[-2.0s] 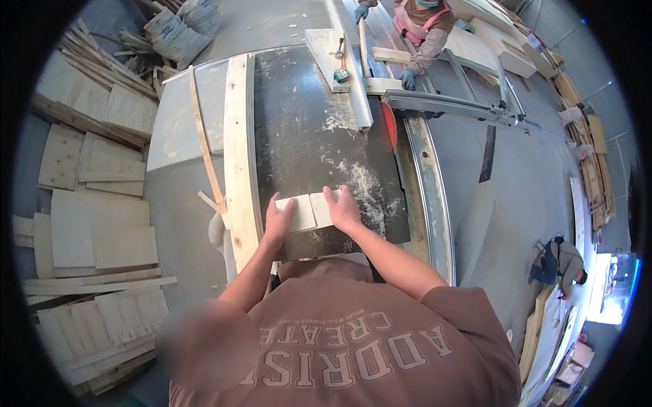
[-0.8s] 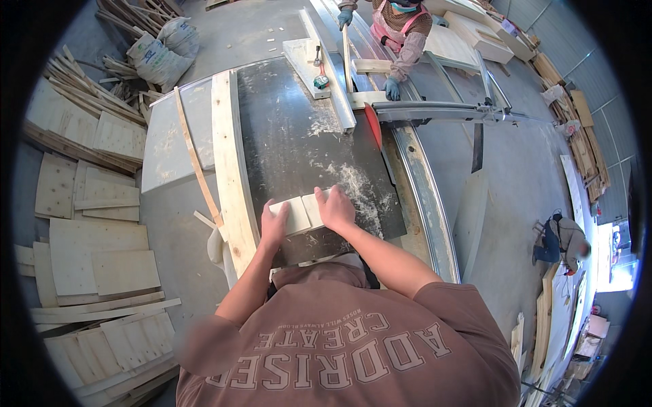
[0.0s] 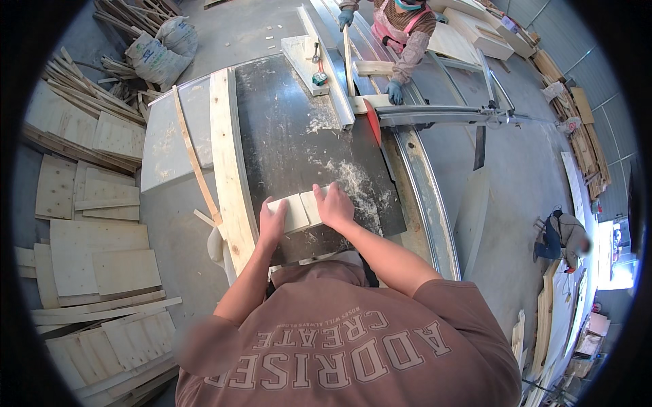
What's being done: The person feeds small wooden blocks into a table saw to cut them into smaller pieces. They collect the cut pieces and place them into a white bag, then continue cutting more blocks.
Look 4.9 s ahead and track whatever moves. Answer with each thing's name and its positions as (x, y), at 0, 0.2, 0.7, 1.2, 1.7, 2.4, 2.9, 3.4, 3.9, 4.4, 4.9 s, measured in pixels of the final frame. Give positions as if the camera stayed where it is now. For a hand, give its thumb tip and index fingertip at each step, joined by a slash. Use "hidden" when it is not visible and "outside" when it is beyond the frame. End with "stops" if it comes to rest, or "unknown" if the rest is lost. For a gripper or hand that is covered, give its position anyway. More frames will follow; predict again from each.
square wooden block with a knot: hidden hidden (370, 136) (370, 136) (370, 145) (324, 189) (321, 201) (316, 206) stops
right hand: (315, 187)/(332, 193) (315, 186)/(332, 193) (315, 188)/(332, 193) (331, 173)/(335, 192) (364, 168)/(386, 159) (343, 215)/(336, 179) (333, 225)/(326, 177) (325, 225)/(315, 189) (325, 228)/(314, 189) (324, 222)/(314, 190) (323, 223)/(315, 189)

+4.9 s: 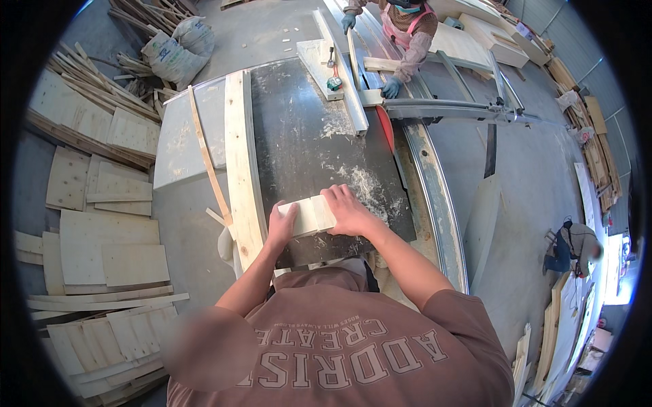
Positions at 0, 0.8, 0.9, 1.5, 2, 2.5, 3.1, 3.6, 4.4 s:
plain square wooden block: hidden hidden hidden (384, 116) (384, 116) (396, 159) (312, 196) (298, 212) (297, 211)
left hand: (295, 204)/(285, 203) (293, 204)/(283, 200) (283, 204)/(271, 196) (330, 213)/(352, 217) (327, 208)/(324, 221) (300, 226)/(290, 245) (284, 214)/(274, 204) (290, 223)/(271, 211) (298, 223)/(278, 208)
right hand: (332, 229)/(326, 195) (326, 231)/(324, 190) (315, 232)/(323, 185) (371, 234)/(325, 217) (366, 184)/(375, 176) (384, 185)/(401, 174) (311, 230)/(300, 195) (319, 200)/(328, 178) (332, 199)/(342, 191)

